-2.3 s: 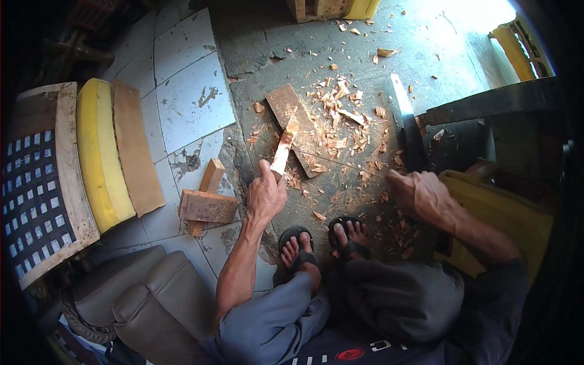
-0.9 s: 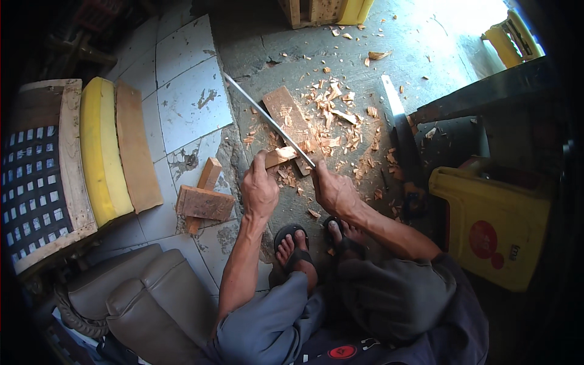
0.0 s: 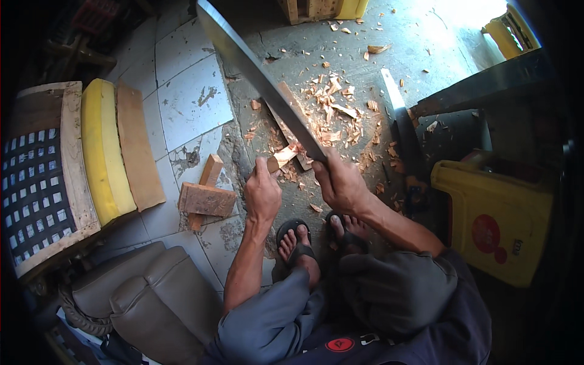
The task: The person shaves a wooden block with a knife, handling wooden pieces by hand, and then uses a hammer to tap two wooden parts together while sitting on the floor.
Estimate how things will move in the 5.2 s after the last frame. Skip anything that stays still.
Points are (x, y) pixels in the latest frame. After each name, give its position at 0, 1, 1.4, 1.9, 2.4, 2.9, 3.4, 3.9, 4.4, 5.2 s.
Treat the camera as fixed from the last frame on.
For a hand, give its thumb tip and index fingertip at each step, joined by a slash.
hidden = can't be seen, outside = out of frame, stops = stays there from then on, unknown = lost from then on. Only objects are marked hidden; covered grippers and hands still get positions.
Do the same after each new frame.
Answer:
long knife with wooden handle: (274, 96) (275, 147) (288, 143) (276, 139) (267, 121) (306, 115) (355, 116) (341, 133) stops
curved carved wood piece: (285, 156) (278, 162) (288, 159) (286, 159) (284, 156) (281, 161) (273, 171) (291, 194) (301, 212) (297, 211)
left hand: (274, 170)/(267, 162) (270, 182)/(264, 173) (286, 174)/(278, 163) (281, 176)/(274, 168) (278, 178)/(268, 171) (272, 180)/(261, 179) (261, 191)/(254, 191) (281, 188)/(276, 170) (288, 179)/(299, 171) (276, 170)/(299, 169)
right hand: (316, 168)/(321, 162) (309, 174)/(314, 167) (324, 170)/(323, 165) (317, 170)/(317, 165) (315, 168)/(314, 161) (327, 156)/(331, 154) (339, 159)/(345, 131) (308, 206)/(304, 195) (309, 225)/(306, 223) (300, 222)/(307, 226)

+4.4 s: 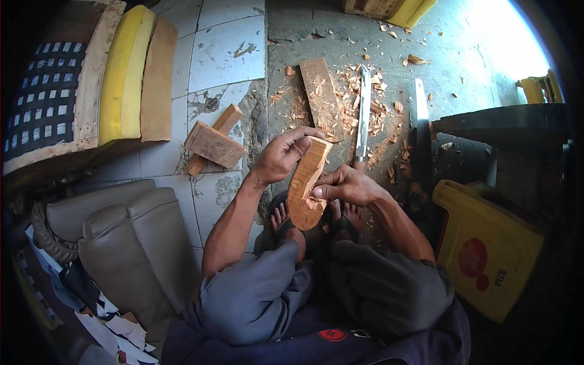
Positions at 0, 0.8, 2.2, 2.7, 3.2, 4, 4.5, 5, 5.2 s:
curved carved wood piece: (307, 182) (303, 181) (416, 44) stops
flat brown wooden plank: (321, 99) (321, 99) (319, 98) (333, 103) (331, 105) stops
two wooden blocks joined in a cross: (214, 142) (214, 142) (214, 142) (214, 142) (214, 142) (274, 127) (276, 139) (279, 147) (281, 146)
left hand: (311, 139)/(322, 137) (299, 131)/(319, 138) (310, 158)/(317, 161) (301, 148)/(308, 150) (283, 148)/(286, 145) (244, 153)/(231, 133) (228, 158)/(245, 139) (250, 151)/(284, 138) (253, 151)/(284, 142)
right hand: (315, 194)/(311, 193) (309, 186)/(312, 195) (318, 142)/(341, 115) (355, 146)/(334, 135) (340, 150)/(355, 129) (352, 165)/(353, 156) (326, 188)/(324, 151) (318, 199)/(316, 149) (319, 196)/(318, 148)

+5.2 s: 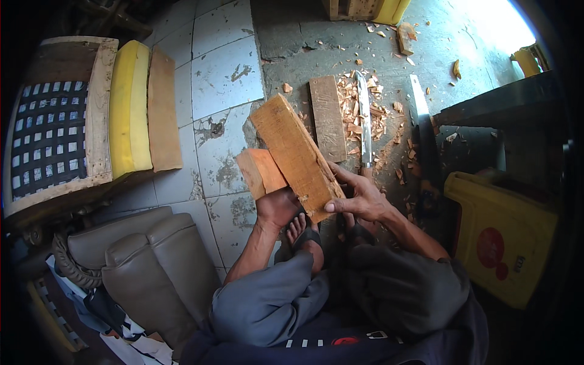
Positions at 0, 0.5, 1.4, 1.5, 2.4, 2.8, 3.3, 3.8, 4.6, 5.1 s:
two wooden blocks joined in a cross: (287, 164) (314, 158) (303, 163) (300, 162) (298, 154) (301, 150) (302, 153) (310, 157) (319, 132) (319, 126)
left hand: (261, 172)/(290, 159) (278, 170)/(298, 163) (303, 192)/(272, 154) (302, 190)/(265, 155) (282, 134)/(280, 135) (279, 135)/(280, 144) (274, 135)/(281, 141) (283, 138)/(286, 148) (293, 84)/(292, 104) (287, 82)/(285, 97)
right hand: (327, 209)/(322, 162) (354, 184)/(336, 173) (342, 207)/(342, 159) (341, 208)/(342, 158) (386, 251)/(392, 243) (387, 258)/(392, 253) (365, 221)/(369, 215) (346, 212)/(357, 206) (404, 161)/(404, 164) (396, 161)/(401, 166)

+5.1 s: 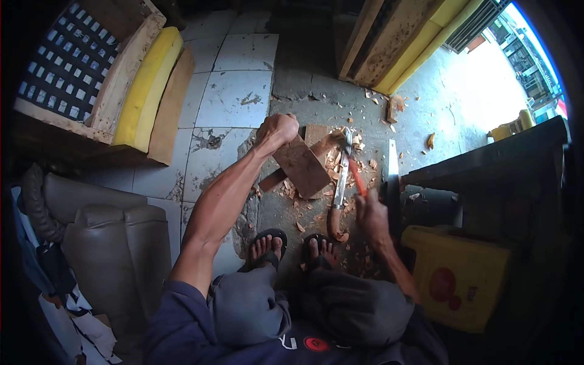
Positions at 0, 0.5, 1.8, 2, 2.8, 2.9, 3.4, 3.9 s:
two wooden blocks joined in a cross: (300, 165) (306, 158) (277, 153) (265, 150) (286, 180) (281, 179) (286, 187) (306, 146)
claw hammer with orange handle: (355, 171) (349, 174) (375, 193) (359, 211) (325, 159) (323, 164) (339, 172) (493, 254)
left hand: (287, 121)/(280, 133) (289, 116)/(278, 129) (242, 111)/(252, 132) (230, 112)/(249, 124) (258, 181)/(274, 177) (258, 184)/(272, 181) (296, 153)/(284, 161) (301, 107)/(289, 120)
right hand: (364, 199)/(366, 205) (366, 197)/(365, 203) (372, 215)/(365, 230) (357, 231)/(348, 240) (305, 200)/(324, 183) (306, 201)/(326, 185) (331, 199)/(335, 194) (470, 215)/(455, 207)

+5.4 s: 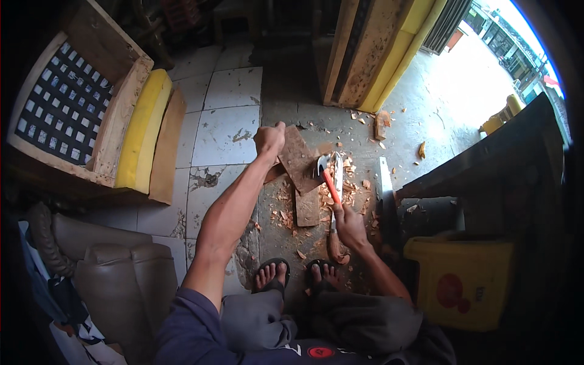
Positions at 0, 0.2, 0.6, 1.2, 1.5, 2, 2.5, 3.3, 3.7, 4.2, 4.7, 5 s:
two wooden blocks joined in a cross: (297, 160) (271, 173) (287, 169) (285, 172) (273, 179) (283, 201) (307, 184) (275, 193) (280, 202) (280, 197) stops
claw hammer with orange handle: (331, 187) (423, 142) (379, 156) (504, 268) (353, 182) (329, 209) (340, 193) (351, 182) (451, 177) (343, 201) (333, 209) (470, 262)
left hand: (275, 128)/(268, 140) (257, 135)/(251, 144) (264, 137)/(258, 147) (265, 134)/(259, 145) (253, 147)/(255, 158) (277, 155)/(271, 171) (284, 135)/(280, 154) (265, 144)/(259, 161) (267, 151)/(258, 167) (271, 145)/(266, 164) (276, 141)/(274, 163) (260, 141)/(254, 164)
right hand: (350, 210)/(346, 222) (419, 186)/(391, 203) (380, 189)/(366, 212) (402, 206)/(382, 222) (352, 204)/(344, 223) (335, 223)/(334, 232) (355, 214)/(354, 221) (352, 210)/(345, 226) (428, 177)/(419, 177) (346, 208)/(346, 206) (346, 210)/(344, 218) (391, 215)/(379, 214)

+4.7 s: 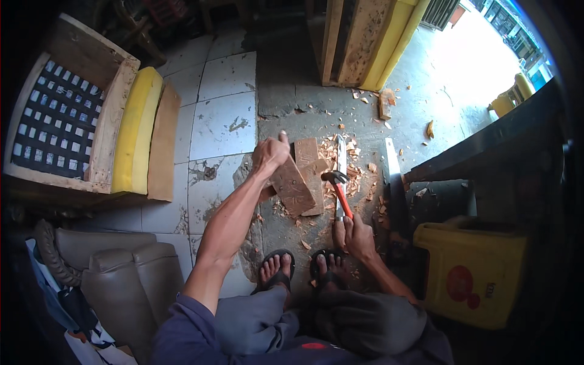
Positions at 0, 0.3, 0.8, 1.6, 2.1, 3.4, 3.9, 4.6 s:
two wooden blocks joined in a cross: (292, 185) (289, 182) (274, 183) (282, 206) (286, 205) (255, 187) (272, 180) (275, 168)
claw hammer with orange handle: (342, 198) (486, 269) (369, 196) (324, 219) (320, 219) (268, 197) (338, 173) (304, 178)
left hand: (279, 127)/(280, 150) (263, 128)/(260, 152) (223, 169)/(243, 186) (259, 218)/(261, 221) (279, 167)/(278, 185) (215, 148)/(235, 167) (266, 179)/(256, 167) (269, 169)/(258, 154)
right hand: (356, 199)/(354, 207) (402, 210)/(389, 207) (363, 217)/(363, 227) (324, 238)/(329, 242) (327, 238)/(330, 242) (291, 217)/(294, 211) (321, 199)/(326, 200) (329, 196)/(334, 196)

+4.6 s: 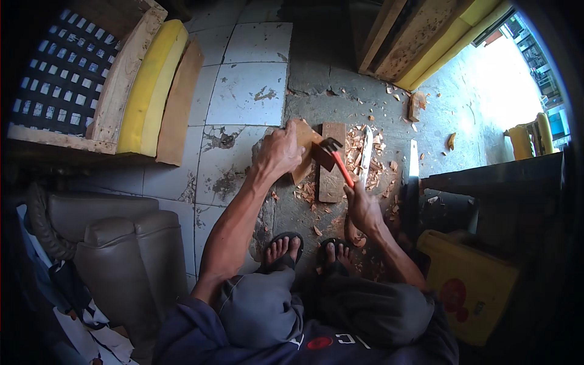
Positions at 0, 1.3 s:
claw hammer with orange handle: (341, 167) (469, 238)
right hand: (364, 191)/(367, 191) (389, 188)/(386, 189)

